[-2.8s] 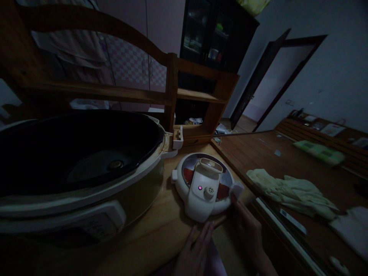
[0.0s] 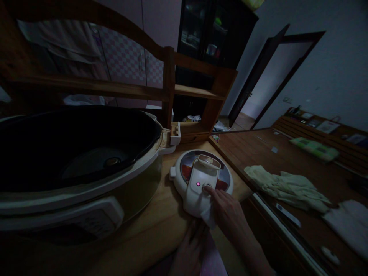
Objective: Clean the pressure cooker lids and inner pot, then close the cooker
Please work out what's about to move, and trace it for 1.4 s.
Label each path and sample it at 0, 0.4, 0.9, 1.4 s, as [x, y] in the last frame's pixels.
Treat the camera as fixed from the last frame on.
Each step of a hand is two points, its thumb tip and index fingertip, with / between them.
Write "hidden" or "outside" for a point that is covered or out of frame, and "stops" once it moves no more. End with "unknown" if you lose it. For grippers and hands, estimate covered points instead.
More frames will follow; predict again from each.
white cleaning wipe: [208, 212] [207, 211] [207, 211] [207, 201]
left hand: [206, 252]/[212, 231] [206, 250]/[211, 231] [202, 249]/[212, 231] [203, 245]/[213, 225]
right hand: [215, 202]/[204, 188] [215, 201]/[204, 187] [214, 200]/[203, 187] [211, 198]/[208, 179]

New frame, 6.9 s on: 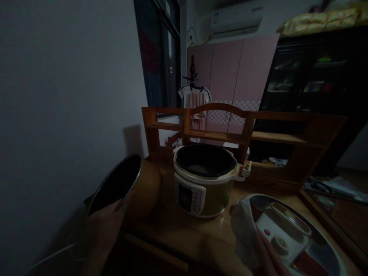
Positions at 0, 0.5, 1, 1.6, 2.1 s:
white cleaning wipe: hidden [136, 172] [129, 197] [145, 174] [147, 165]
gold inner pot with black lining: [127, 193] [126, 216] [133, 203] [126, 209] hidden
left hand: [117, 208]/[130, 195] [109, 225]/[107, 241] [112, 211]/[108, 227] [104, 214]/[85, 240] unknown

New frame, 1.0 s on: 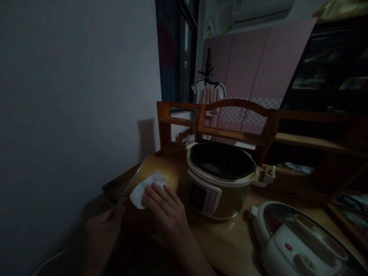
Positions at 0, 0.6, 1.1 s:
white cleaning wipe: [145, 190] [160, 169] [162, 160]
gold inner pot with black lining: [147, 195] [140, 200] hidden
left hand: [128, 201]/[124, 215] [120, 203]/[103, 225] unknown
right hand: [152, 214]/[142, 200] [169, 176]/[162, 164] [166, 169]/[158, 160]

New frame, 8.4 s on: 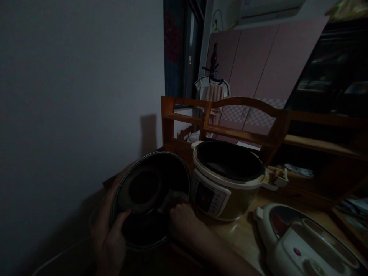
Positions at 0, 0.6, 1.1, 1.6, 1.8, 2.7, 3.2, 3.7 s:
white cleaning wipe: hidden [176, 184] [172, 201] [176, 198] [172, 202] [145, 231] [175, 204] [133, 247]

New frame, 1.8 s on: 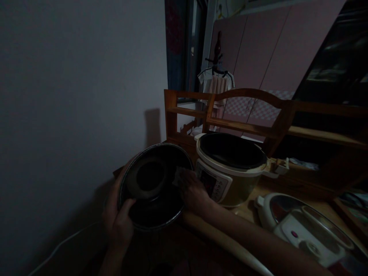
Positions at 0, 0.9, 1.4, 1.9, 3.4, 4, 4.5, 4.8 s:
white cleaning wipe: [177, 189] [153, 211] [180, 190] [144, 222] [147, 212] [179, 184] [177, 195] [160, 204]
gold inner pot with black lining: [156, 186] [156, 183] [157, 184] [158, 182] [146, 180] [149, 181] [152, 183] [153, 181]
left hand: [135, 192]/[127, 172] [136, 191]/[128, 170] [137, 192]/[128, 170] [137, 192]/[128, 173] [122, 186]/[113, 169] [124, 184]/[117, 167] [125, 175]/[117, 161] unknown

